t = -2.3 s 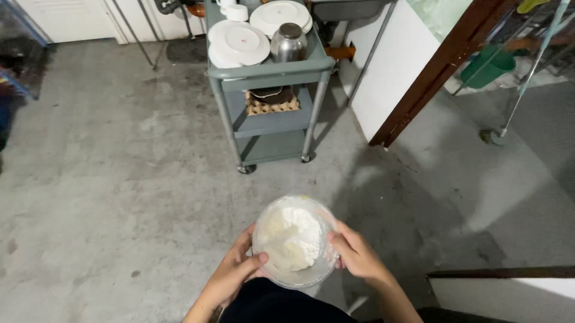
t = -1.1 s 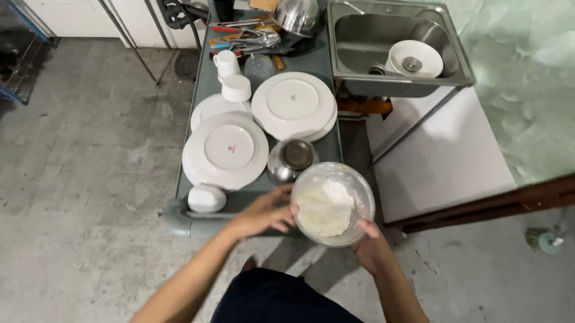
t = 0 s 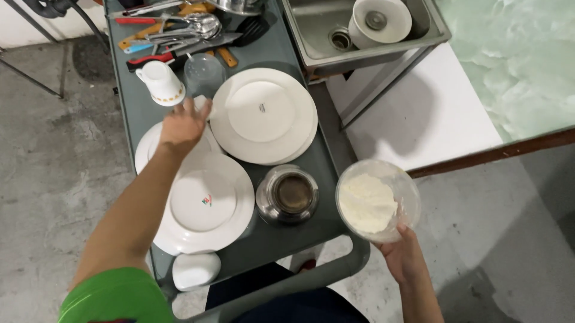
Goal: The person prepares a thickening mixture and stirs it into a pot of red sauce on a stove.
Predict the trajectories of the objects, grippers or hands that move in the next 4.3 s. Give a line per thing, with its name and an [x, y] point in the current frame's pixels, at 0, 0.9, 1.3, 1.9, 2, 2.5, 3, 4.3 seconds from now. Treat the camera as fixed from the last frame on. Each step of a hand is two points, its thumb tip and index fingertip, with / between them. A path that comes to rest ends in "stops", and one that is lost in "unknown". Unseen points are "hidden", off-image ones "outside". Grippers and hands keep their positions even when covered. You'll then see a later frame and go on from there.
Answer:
clear plastic tub of white powder: [377, 201] [352, 133] [369, 149] [445, 293] outside outside outside outside
white ribbed ramekin: [199, 107] [292, 136] [328, 170] [332, 255] [350, 294] outside outside outside
left hand: [195, 120]/[207, 101] [278, 120]/[270, 113] [313, 149]/[308, 144] [334, 227]/[334, 224] [359, 259]/[362, 255] outside outside outside
right hand: [400, 221]/[393, 205] [366, 158]/[398, 118] [379, 179]/[415, 137] outside/[463, 310] outside outside outside outside

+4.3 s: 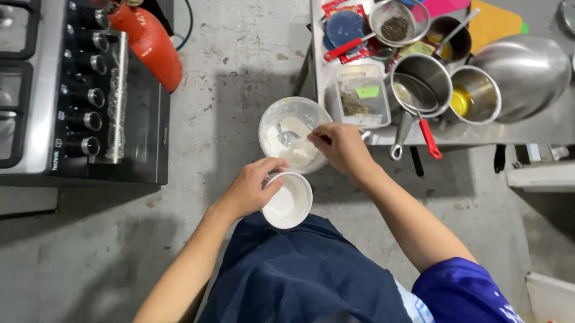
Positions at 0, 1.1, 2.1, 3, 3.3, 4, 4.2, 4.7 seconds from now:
clear plastic tub of white powder: [295, 135] [246, 156] [255, 148] [281, 153] stops
white ribbed ramekin: [287, 200] [268, 215] [272, 211] [291, 218] [292, 223] [285, 222] stops
white plastic spoon: [304, 144] [270, 149] [290, 175] [300, 155] [299, 163] [306, 181] [296, 208] [295, 159]
left hand: [282, 180]/[286, 166] [254, 200]/[250, 186] [257, 193]/[259, 181] [280, 199]/[280, 186] [282, 203]/[284, 190] [274, 201]/[275, 188] stops
right hand: [311, 139]/[313, 136] [292, 137]/[289, 144] [325, 172]/[318, 173] [310, 148]/[308, 149] [310, 156]/[304, 156] [330, 166]/[327, 171] [323, 203]/[313, 198] [322, 161]/[314, 153]

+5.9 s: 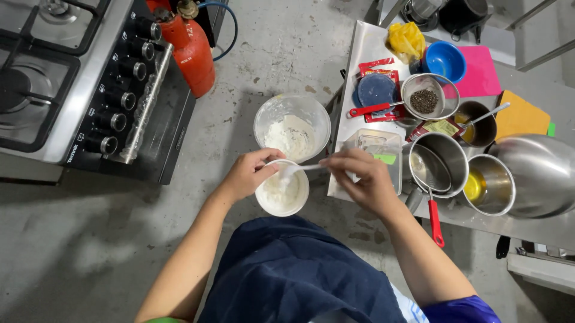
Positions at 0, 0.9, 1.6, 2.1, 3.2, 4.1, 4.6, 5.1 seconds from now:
clear plastic tub of white powder: [292, 128] [304, 147] [435, 96] outside [564, 241] hidden hidden hidden
white ribbed ramekin: [282, 188] [291, 217] [234, 206] [288, 187] [225, 230] hidden hidden [68, 144]
white plastic spoon: [302, 169] [320, 152] [436, 113] outside hidden hidden hidden hidden
left hand: [278, 168]/[283, 160] [285, 197]/[292, 176] [225, 188]/[231, 175] [282, 169]/[289, 160] [199, 238]/[200, 217] unknown
right hand: [332, 172]/[324, 163] [334, 149]/[332, 139] [461, 118]/[462, 109] outside [549, 235]/[543, 231] [71, 200]/[65, 196] [18, 186]/[20, 186] [70, 107]/[82, 112]

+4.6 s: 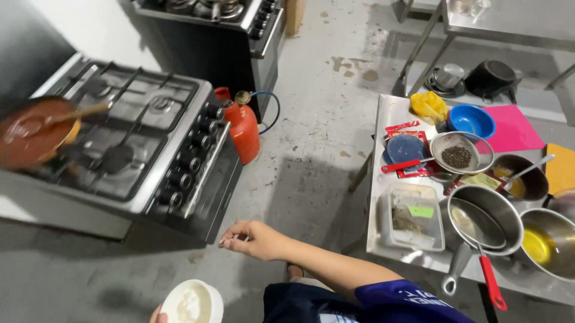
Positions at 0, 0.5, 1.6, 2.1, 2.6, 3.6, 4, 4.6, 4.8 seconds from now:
white ribbed ramekin: hidden [241, 210] [452, 51] [499, 36] [507, 44] [498, 57] [500, 56] [489, 53] [481, 59]
clear glass mug: outside outside outside outside outside [554, 17] [563, 10] outside outside
right hand: [228, 245]/[223, 244] [263, 184]/[259, 186] [473, 50]/[464, 57] [524, 59]/[517, 63] [553, 57]/[551, 65] [524, 52]/[525, 55] [530, 59]/[520, 68] [539, 59]/[531, 71] [517, 60]/[508, 70]

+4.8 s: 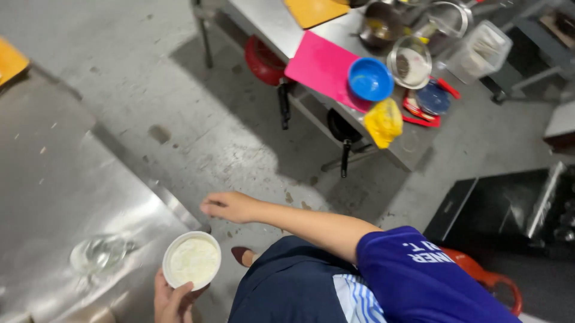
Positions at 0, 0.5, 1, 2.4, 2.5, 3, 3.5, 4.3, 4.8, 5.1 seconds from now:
white ribbed ramekin: [192, 261] [239, 254] [308, 269] [484, 159] [497, 147] [550, 46] outside outside outside outside
left hand: [189, 285]/[174, 259] [229, 272]/[220, 240] [293, 260]/[303, 250] [483, 149]/[478, 152] [497, 134]/[496, 139] [552, 38]/[540, 48] outside outside outside outside
right hand: [204, 210]/[204, 211] [265, 236]/[255, 228] [337, 261]/[329, 249] [572, 150]/[567, 142] outside/[569, 140] outside outside outside outside outside

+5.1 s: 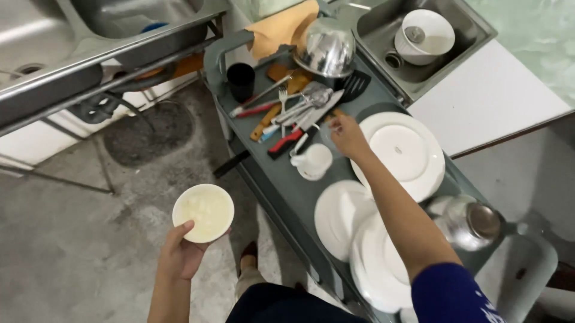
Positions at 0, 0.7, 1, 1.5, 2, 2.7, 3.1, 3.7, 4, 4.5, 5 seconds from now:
white ribbed ramekin: [203, 214] [195, 173] [215, 167] [312, 212] outside outside outside outside outside outside outside
metal spoon: hidden [331, 115] [329, 115] [405, 259] outside outside outside outside outside outside outside
left hand: [186, 223]/[196, 205] [180, 172]/[192, 165] [201, 167]/[214, 159] [315, 208]/[333, 213] outside outside outside outside outside outside outside
right hand: [333, 134]/[331, 128] [319, 120]/[326, 127] [329, 120]/[326, 130] [431, 288]/[428, 274] outside outside outside outside outside outside outside

